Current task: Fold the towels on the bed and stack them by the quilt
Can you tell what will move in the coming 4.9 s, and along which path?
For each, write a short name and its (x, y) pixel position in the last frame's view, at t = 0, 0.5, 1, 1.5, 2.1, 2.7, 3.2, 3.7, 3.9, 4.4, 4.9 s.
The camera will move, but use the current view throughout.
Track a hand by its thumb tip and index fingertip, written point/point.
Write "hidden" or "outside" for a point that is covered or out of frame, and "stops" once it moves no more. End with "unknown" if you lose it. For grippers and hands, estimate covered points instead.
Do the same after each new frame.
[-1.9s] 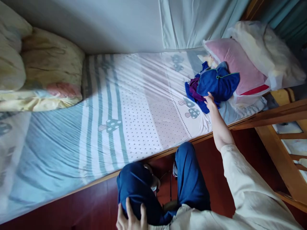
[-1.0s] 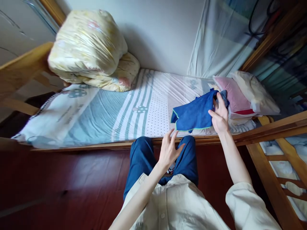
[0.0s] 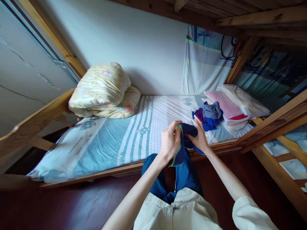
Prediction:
blue towel with green trim: (185, 138) (168, 144) (165, 149) (169, 150) (175, 147) (169, 150) (135, 145) (142, 140) (141, 141) (151, 130) (149, 115)
left hand: (178, 126)/(183, 124) (168, 122)/(169, 127) (157, 125)/(158, 131) (155, 125)/(157, 130) (174, 144)/(175, 127) (174, 126)/(162, 136) (95, 111)/(82, 124) (65, 137)/(67, 140) (63, 135)/(56, 139) (107, 109)/(100, 115) (108, 123)/(108, 124)
right hand: (185, 134)/(188, 118) (171, 158)/(173, 148) (174, 154)/(172, 151) (189, 160)/(189, 156) (179, 135)/(181, 134) (169, 151)/(172, 150) (182, 140)/(181, 140) (205, 131)/(204, 133) (206, 132)/(207, 133) (192, 110)/(192, 111) (187, 116)/(185, 116)

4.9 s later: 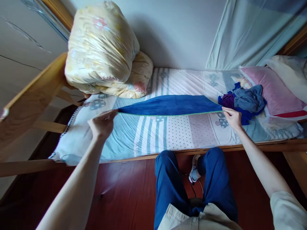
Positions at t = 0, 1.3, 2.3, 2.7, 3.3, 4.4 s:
blue towel with green trim: (170, 105) (175, 122) (174, 118) stops
left hand: (117, 114)/(117, 114) (162, 131)/(162, 125) (163, 134)/(163, 126) (163, 133)/(163, 126) (176, 133)/(177, 124) (178, 124)/(180, 119)
right hand: (224, 112)/(220, 110) (178, 128)/(177, 122) (210, 127)/(210, 122) (182, 127)/(184, 120) (180, 129)/(180, 123) (180, 129)/(180, 123)

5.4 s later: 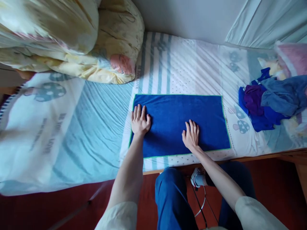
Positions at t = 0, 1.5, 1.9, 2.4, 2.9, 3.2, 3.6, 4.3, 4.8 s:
left hand: (149, 115)/(144, 105) (150, 115)/(145, 106) (150, 115)/(145, 105) (152, 114)/(151, 103) (147, 108)/(139, 100) (178, 140)/(177, 129) (193, 159)/(198, 151) (188, 153)/(185, 154) (188, 148)/(186, 153)
right hand: (182, 130)/(183, 121) (201, 105)/(203, 97) (209, 103)/(212, 95) (204, 121)/(207, 112) (204, 122)/(208, 112) (204, 121)/(207, 112) (204, 119)/(206, 112) (182, 95)/(181, 93) unknown

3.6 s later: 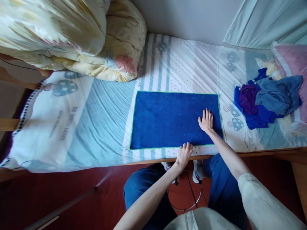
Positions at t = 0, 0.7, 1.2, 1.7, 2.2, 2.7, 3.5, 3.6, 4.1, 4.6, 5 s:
blue towel with green trim: (176, 119) (171, 119) (172, 119) (185, 126) outside hidden (226, 162) (222, 141) (190, 126) stops
left hand: (188, 152)/(193, 145) (183, 146)/(181, 147) (183, 141)/(181, 146) (181, 153)/(180, 156) (128, 178)/(130, 166) unknown
right hand: (200, 116)/(203, 109) (181, 93)/(180, 91) unknown

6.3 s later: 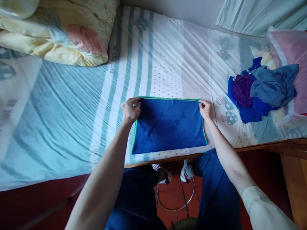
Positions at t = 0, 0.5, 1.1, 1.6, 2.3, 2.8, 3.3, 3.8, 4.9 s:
left hand: (140, 103)/(141, 99) (149, 105)/(145, 96) (162, 117)/(157, 105) (148, 135)/(140, 124) (134, 151)/(134, 149) unknown
right hand: (199, 104)/(196, 101) (192, 104)/(193, 97) (177, 116)/(180, 105) (194, 127)/(198, 117) (206, 140)/(206, 141) (203, 139)/(204, 140) (205, 144)/(206, 145) (204, 142)/(204, 137) (205, 131)/(205, 131)

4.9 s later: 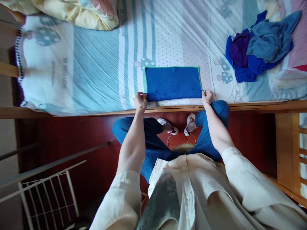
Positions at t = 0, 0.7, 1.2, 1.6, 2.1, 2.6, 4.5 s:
left hand: (145, 95)/(145, 94) (146, 96)/(147, 99) (146, 95)/(147, 98) (146, 96)/(147, 98) (153, 95)/(154, 92) (158, 106)/(159, 94) unknown
right hand: (202, 89)/(202, 91) (202, 94)/(201, 94) (202, 94)/(200, 94) (201, 93)/(200, 94) (201, 93)/(200, 91) (194, 101)/(190, 94) (198, 93)/(200, 91)

